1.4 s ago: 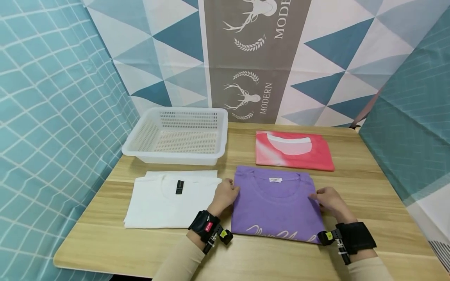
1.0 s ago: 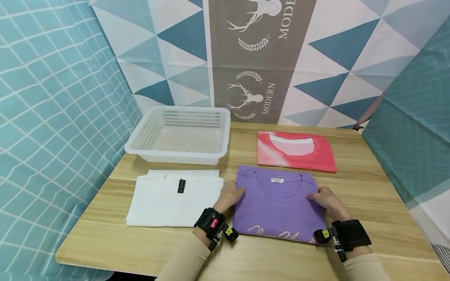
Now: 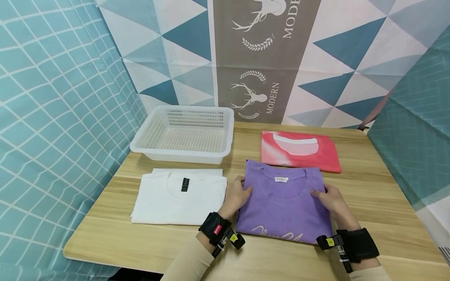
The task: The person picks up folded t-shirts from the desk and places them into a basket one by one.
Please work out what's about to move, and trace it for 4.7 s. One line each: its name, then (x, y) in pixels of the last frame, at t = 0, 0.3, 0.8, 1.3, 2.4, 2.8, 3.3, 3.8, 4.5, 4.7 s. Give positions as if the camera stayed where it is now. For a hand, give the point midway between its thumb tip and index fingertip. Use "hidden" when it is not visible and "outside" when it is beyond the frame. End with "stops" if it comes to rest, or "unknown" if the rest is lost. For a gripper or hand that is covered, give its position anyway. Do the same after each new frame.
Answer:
folded purple t-shirt: (283, 201) (285, 201) (288, 199) (286, 194) (250, 163) (234, 154) (215, 142) (195, 130) (180, 113) (178, 110)
left hand: (245, 185) (248, 185) (250, 185) (246, 180) (205, 150) (188, 142) (166, 131) (147, 119) (132, 103) (130, 101)
right hand: (314, 190) (317, 189) (321, 189) (320, 183) (284, 152) (266, 144) (248, 131) (229, 120) (215, 104) (214, 102)

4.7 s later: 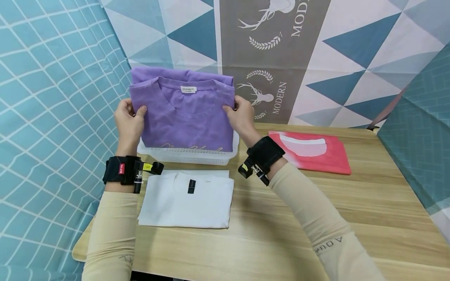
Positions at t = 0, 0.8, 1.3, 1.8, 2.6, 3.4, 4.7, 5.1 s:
folded purple t-shirt: (185, 112) (187, 119) (188, 128) (188, 134) (188, 136) (194, 140) stops
left hand: (136, 102) (142, 109) (146, 121) (147, 128) (149, 136) (151, 139) (157, 149) (154, 144)
right hand: (221, 103) (220, 112) (218, 124) (216, 131) (214, 135) (213, 138) (213, 151) (212, 151)

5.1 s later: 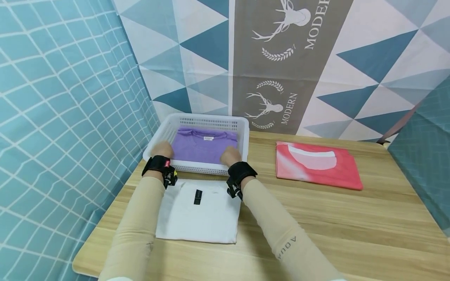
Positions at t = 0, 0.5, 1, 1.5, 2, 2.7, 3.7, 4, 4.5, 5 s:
folded white t-shirt: (195, 212) (195, 212) (195, 212) (195, 212) (195, 212) (195, 212) (198, 211) (201, 212) (215, 214) (233, 216)
left hand: (162, 151) (159, 150) (174, 159) (178, 159) (175, 157) (159, 177) (149, 208) (153, 208) (168, 210) (187, 212)
right hand: (221, 160) (222, 160) (206, 157) (206, 160) (208, 155) (234, 183) (233, 212) (241, 217) (253, 217) (272, 220)

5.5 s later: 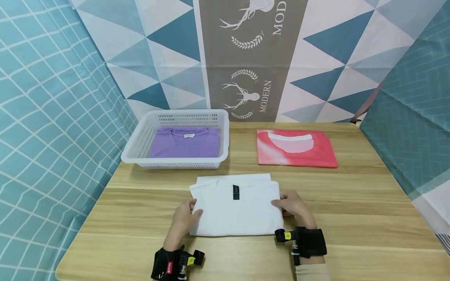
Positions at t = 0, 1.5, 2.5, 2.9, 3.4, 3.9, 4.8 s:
folded white t-shirt: (236, 206) (251, 207) (251, 207) (251, 207) (251, 206) (251, 204) (252, 200)
left hand: (193, 208) (206, 190) (210, 188) stops
right hand: (273, 206) (288, 193) (283, 190) (284, 191) (284, 189) (284, 189) (288, 189)

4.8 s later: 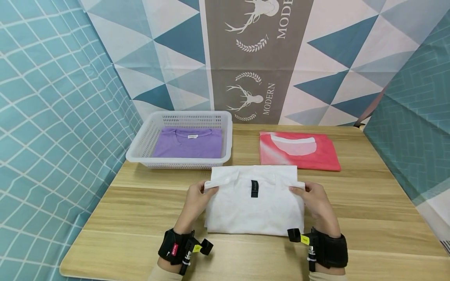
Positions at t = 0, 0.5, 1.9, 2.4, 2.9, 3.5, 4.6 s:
folded white t-shirt: (255, 201) (255, 198) (249, 189) (244, 181) (239, 174) (228, 165) (206, 151)
left hand: (212, 187) (212, 185) (202, 175) (195, 168) (189, 162) (177, 154) (152, 142)
right hand: (290, 190) (292, 189) (292, 179) (287, 170) (282, 162) (271, 153) (249, 138)

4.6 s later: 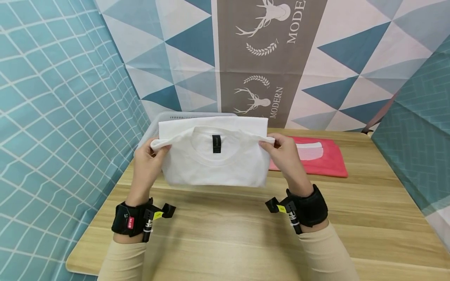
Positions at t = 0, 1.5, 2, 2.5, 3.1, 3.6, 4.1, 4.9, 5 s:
folded white t-shirt: (214, 153) (189, 131) (186, 126) (186, 126) (188, 134) (188, 139) (188, 142) (190, 143) (192, 144)
left hand: (162, 142) (136, 116) (135, 110) (137, 111) (142, 120) (144, 128) (146, 133) (155, 139) (156, 140)
right hand: (258, 141) (231, 118) (228, 114) (226, 115) (222, 126) (221, 134) (219, 137) (215, 142) (215, 142)

